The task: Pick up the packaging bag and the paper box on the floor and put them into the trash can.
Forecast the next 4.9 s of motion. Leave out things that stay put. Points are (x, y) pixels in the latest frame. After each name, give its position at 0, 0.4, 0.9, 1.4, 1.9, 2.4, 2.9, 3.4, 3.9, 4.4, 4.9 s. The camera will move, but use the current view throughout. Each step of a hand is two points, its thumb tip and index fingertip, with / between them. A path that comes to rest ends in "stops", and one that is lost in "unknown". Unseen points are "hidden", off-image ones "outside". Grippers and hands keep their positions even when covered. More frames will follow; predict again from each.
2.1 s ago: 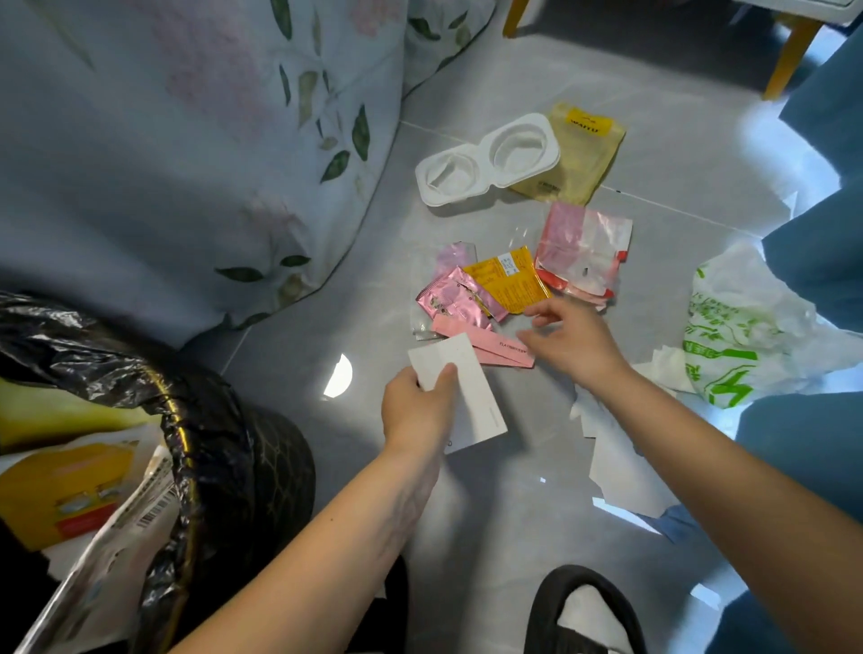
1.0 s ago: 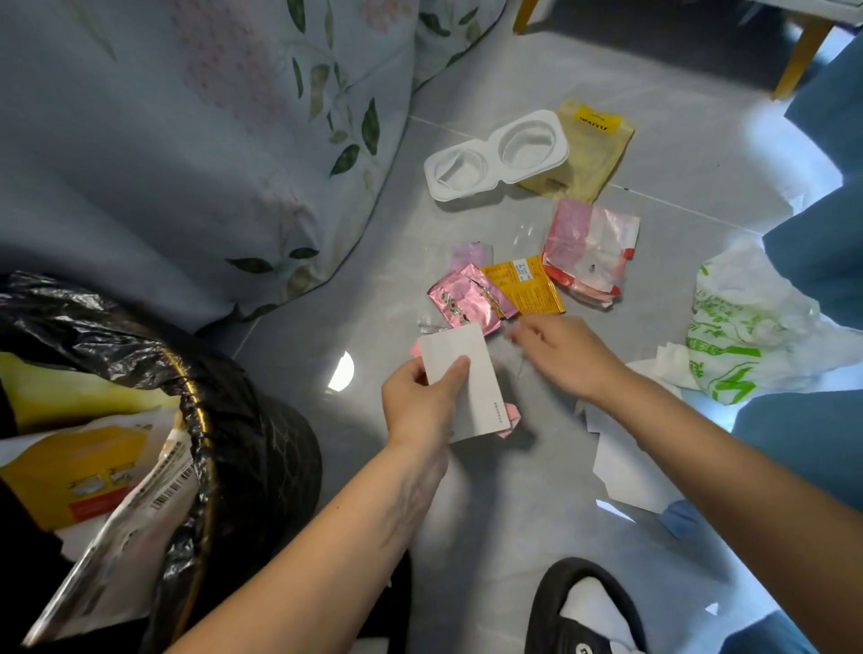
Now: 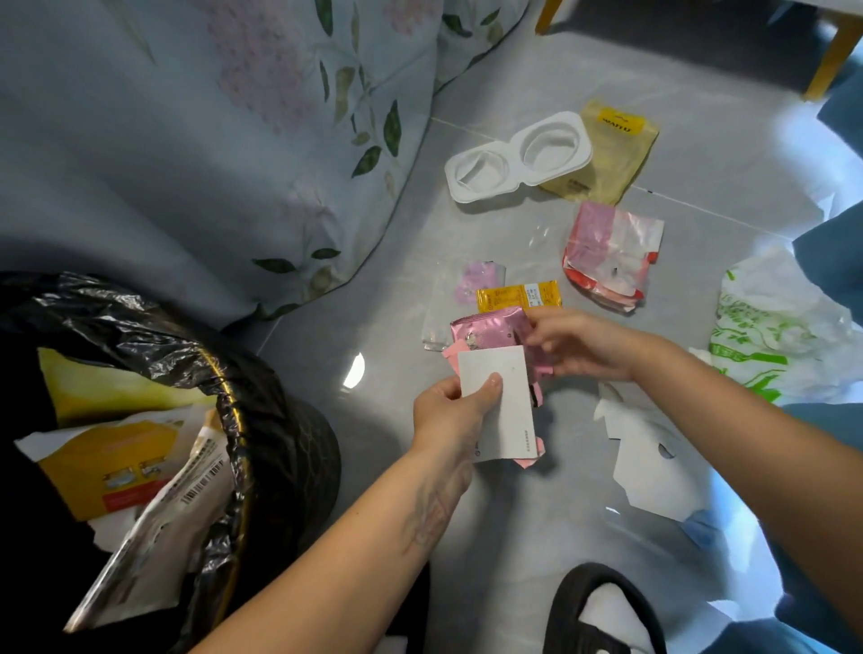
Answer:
white rectangular card: (499, 403) (493, 397) (499, 391) (524, 444) (286, 562) (110, 535) (135, 496) stops
flattened pink paper box: (534, 450) (526, 442) (543, 439) (597, 493) outside (84, 611) hidden hidden hidden hidden hidden
shiny pink foil wrapper: (496, 333) (485, 327) (465, 325) (484, 327) (169, 273) (31, 445) (155, 438) stops
orange-yellow sachet: (520, 298) (515, 313) (619, 270) (550, 388) (243, 501) (117, 465) (150, 523) stops
clear bag with purple label: (472, 283) (472, 283) (472, 283) (472, 283) (472, 283) (472, 283) (472, 283) (472, 283) (481, 280) (512, 297) (545, 365)
left hand: (500, 379)/(497, 381) (497, 372)/(494, 373) (493, 363)/(493, 367) (529, 362)/(541, 375) (284, 458)/(283, 445) (97, 480)/(95, 476) outside (434, 350)/(437, 320) (465, 394)/(461, 374) (485, 391)/(487, 370) (514, 402)/(453, 340)
right hand: (522, 349)/(507, 338) (515, 324)/(518, 277) (605, 252)/(586, 255) (530, 365)/(533, 341) (433, 384)/(398, 429) (350, 441)/(363, 451) (406, 425)/(407, 434) (501, 355)/(501, 337) (473, 296)/(501, 241) (504, 322)/(519, 291) (549, 369)/(552, 321)

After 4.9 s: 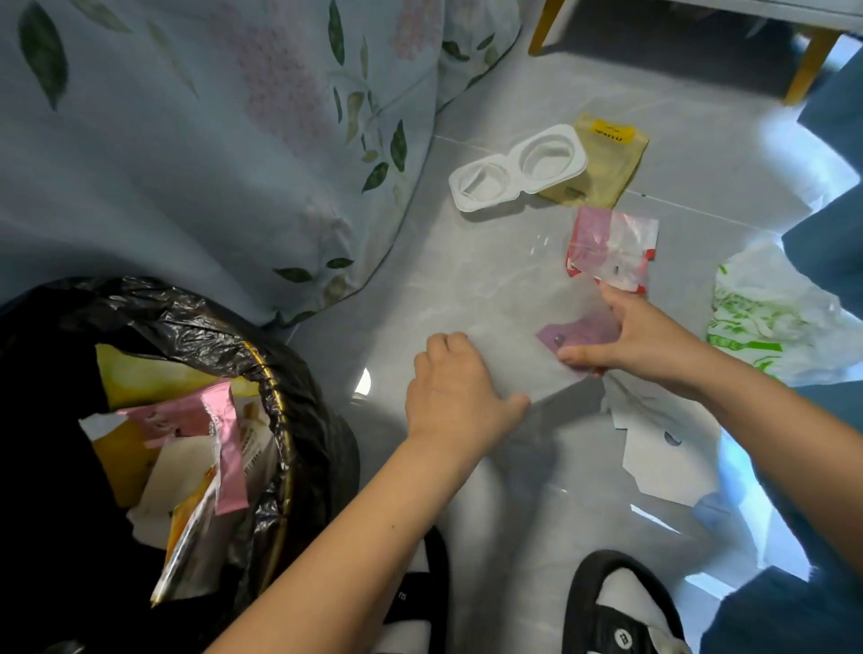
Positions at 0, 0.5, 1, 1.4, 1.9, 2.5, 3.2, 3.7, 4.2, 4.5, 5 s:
clear bag with purple label: (553, 340) (504, 412) (489, 440) (476, 434) (502, 422) (439, 413) (98, 598) (115, 614) hidden hidden hidden
large translucent plastic bag: (476, 363) (476, 363) (503, 356) (526, 360) (513, 449) (469, 387) (176, 472) (176, 493) stops
white cardboard piece with crumpled tissue: (665, 438) (665, 438) (665, 438) (665, 438) (665, 438) (665, 438) (665, 438) (665, 438) (663, 450) (628, 470) (568, 439)
left hand: (524, 389)/(465, 336) (512, 378)/(502, 391) (495, 413)/(483, 432) (480, 407)/(468, 429) (497, 398)/(497, 421) (478, 362)/(448, 364) (71, 499)/outside (547, 420)/(533, 386) (550, 445)/(536, 423) (549, 441)/(535, 421) (554, 416)/(523, 400)
right hand: (556, 359)/(557, 315) (536, 364)/(526, 324) (508, 386)/(496, 315) (529, 343)/(546, 340) (511, 437)/(498, 335) (539, 420)/(540, 369) (505, 482)/(512, 471) (631, 422)/(607, 366) (647, 437)/(630, 370) (602, 429)/(604, 400) (571, 366)/(567, 362)

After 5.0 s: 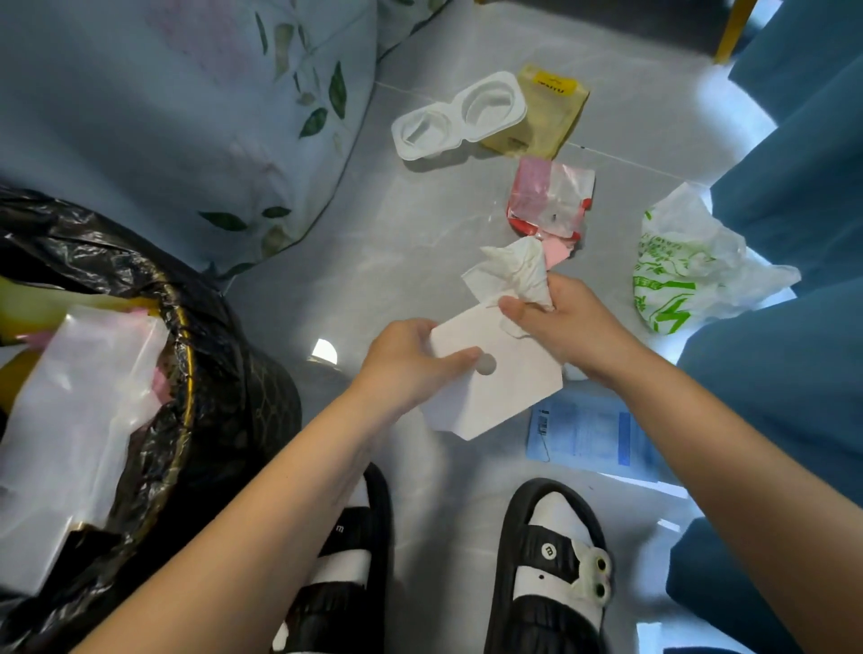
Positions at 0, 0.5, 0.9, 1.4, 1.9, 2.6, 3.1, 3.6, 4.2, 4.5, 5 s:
white cardboard piece with crumpled tissue: (491, 361) (459, 342) (442, 341) (454, 357) (452, 356) (446, 369) (433, 360) (418, 331) (381, 319) outside outside
small folded white tissue: (622, 301) (622, 301) (622, 301) (563, 342) (478, 332) (467, 353) (457, 344) hidden hidden hidden hidden
light blue pouch: (596, 432) (596, 432) (596, 432) (596, 432) (596, 432) (587, 434) (565, 414) (480, 348) (460, 343) (300, 332) outside
left hand: (481, 344)/(454, 333) (419, 285)/(461, 313) (439, 338)/(434, 329) (451, 349)/(447, 341) (444, 327)/(452, 336) (438, 346)/(423, 355) (423, 345)/(419, 349) (462, 350)/(454, 342) (456, 345)/(441, 332) (299, 337)/(289, 307) outside
right hand: (499, 297)/(493, 292) (478, 348)/(430, 297) (536, 321)/(548, 271) (545, 336)/(552, 329) (443, 345)/(460, 318) (543, 427)/(542, 373) (535, 372)/(537, 364) (465, 284)/(485, 282) (487, 262)/(476, 274) (405, 376)/(411, 388) (324, 437)/(358, 441)

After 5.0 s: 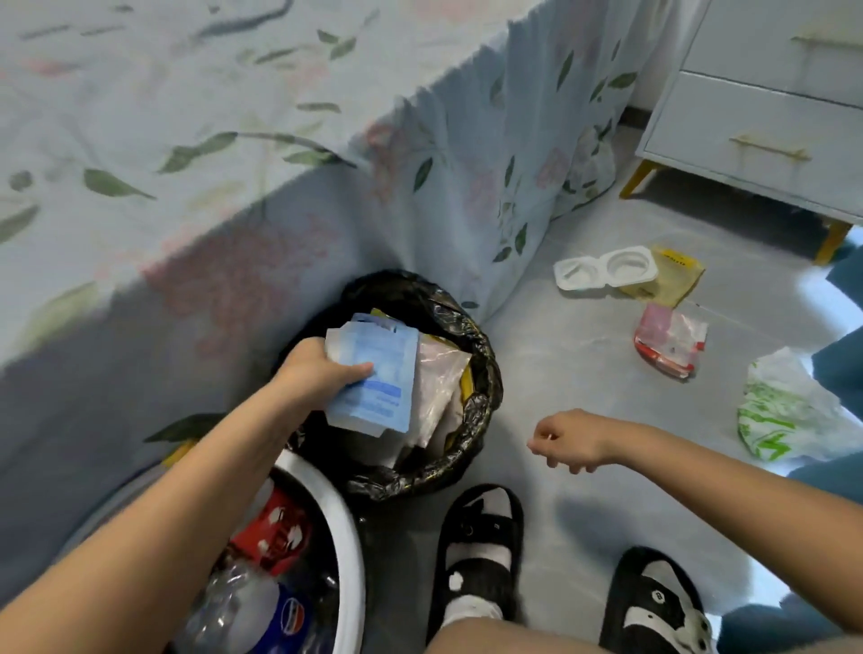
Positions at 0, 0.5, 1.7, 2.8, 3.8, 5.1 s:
light blue pouch: (374, 373) (386, 401) stops
white plastic bag with green print: (789, 409) (789, 409) (797, 404) (682, 405) (636, 395) (364, 443)
left hand: (373, 370)/(359, 368) (371, 403)/(355, 388) (639, 399)/(633, 393) (664, 440)/(668, 422) (626, 391)/(656, 341) (396, 407)/(381, 371)
right hand: (532, 441)/(541, 454) (564, 460)/(570, 470) (722, 428)/(767, 399) (719, 390)/(686, 375) (641, 390)/(602, 383) (563, 416)/(557, 424)

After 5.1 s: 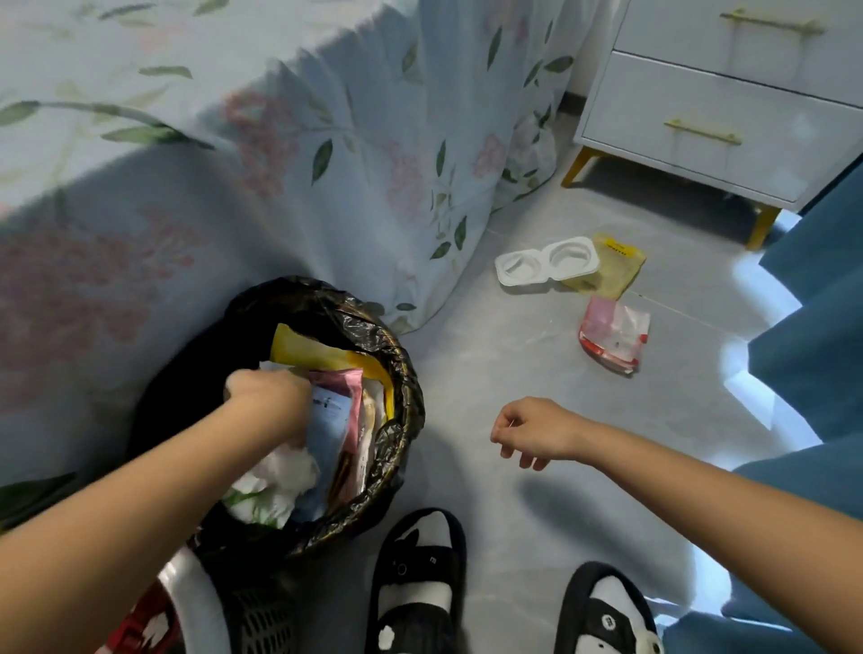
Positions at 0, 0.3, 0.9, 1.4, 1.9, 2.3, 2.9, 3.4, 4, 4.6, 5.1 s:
white plastic bag with green print: (272, 483) (310, 433) stops
pink, red and white wrapper: (614, 334) (614, 334) (614, 334) (615, 323) (608, 347) (596, 355) (524, 362) (535, 359) (504, 291) (484, 340) (407, 330)
white plastic clamshell container: (546, 263) (546, 263) (546, 263) (546, 263) (546, 263) (546, 263) (544, 261) (568, 272) (634, 330) (540, 318) (353, 348)
left hand: (305, 439)/(290, 395) (460, 279)/(451, 273) (567, 413)/(551, 382) (564, 381)/(552, 348) (600, 365)/(589, 353) (590, 340)/(588, 330) (506, 355)/(497, 347) (516, 351)/(505, 342) (546, 288)/(506, 272) (576, 345)/(545, 302) (314, 385)/(267, 333)
right hand: (498, 433)/(493, 442) (571, 417)/(562, 426) (603, 385)/(622, 346) (630, 337)/(635, 338) (637, 322)/(617, 330) (571, 365)/(562, 362) (572, 290)/(562, 275) (564, 294)/(570, 268) (682, 357)/(646, 280) (580, 343)/(593, 257) (338, 322)/(361, 325)

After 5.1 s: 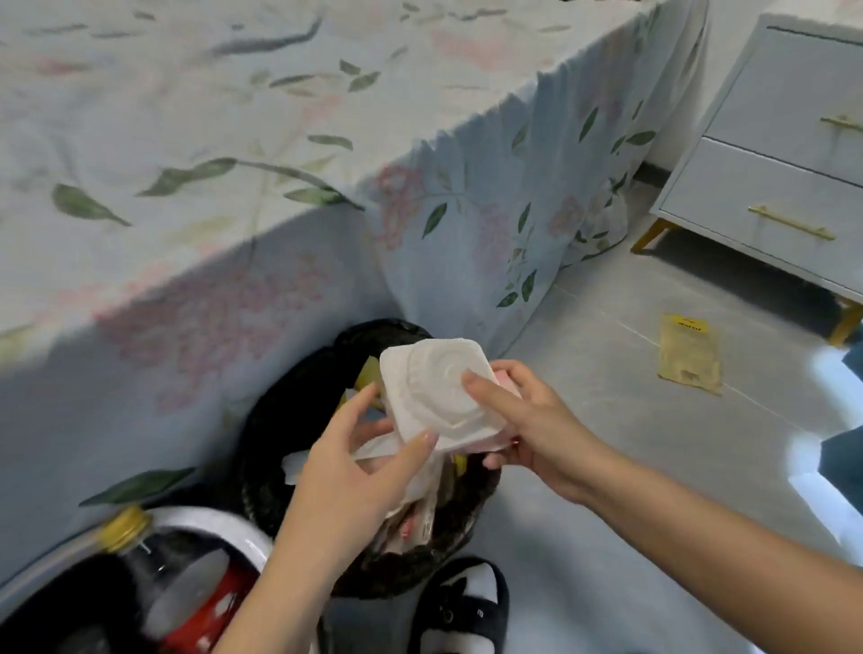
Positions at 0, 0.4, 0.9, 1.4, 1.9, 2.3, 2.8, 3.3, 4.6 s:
pink, red and white wrapper: (507, 391) (355, 406) (384, 416) (413, 426) stops
white plastic clamshell container: (442, 394) (367, 447) (360, 439) (351, 455) stops
small translucent plastic bag: (728, 565) (728, 565) (728, 565) (728, 565) (731, 556) (722, 527) (645, 455) (602, 424) (614, 465)
translucent yellow pouch: (689, 353) (689, 353) (689, 353) (689, 353) (689, 353) (689, 353) (689, 353) (689, 353) (658, 431)
left hand: (431, 434)/(390, 377) (319, 458)/(328, 442) (333, 510)/(324, 498) (597, 486)/(586, 474) (677, 529)/(636, 493) (696, 533)/(651, 461) (645, 438)/(639, 432) (599, 405)/(597, 408) (608, 443)/(605, 446)
right hand: (458, 379)/(465, 379) (344, 435)/(343, 397) (340, 442)/(354, 408) (665, 454)/(655, 449) (736, 582)/(764, 527) (713, 520)/(714, 523) (652, 471)/(642, 455) (666, 395)/(668, 357) (641, 436)/(644, 424)

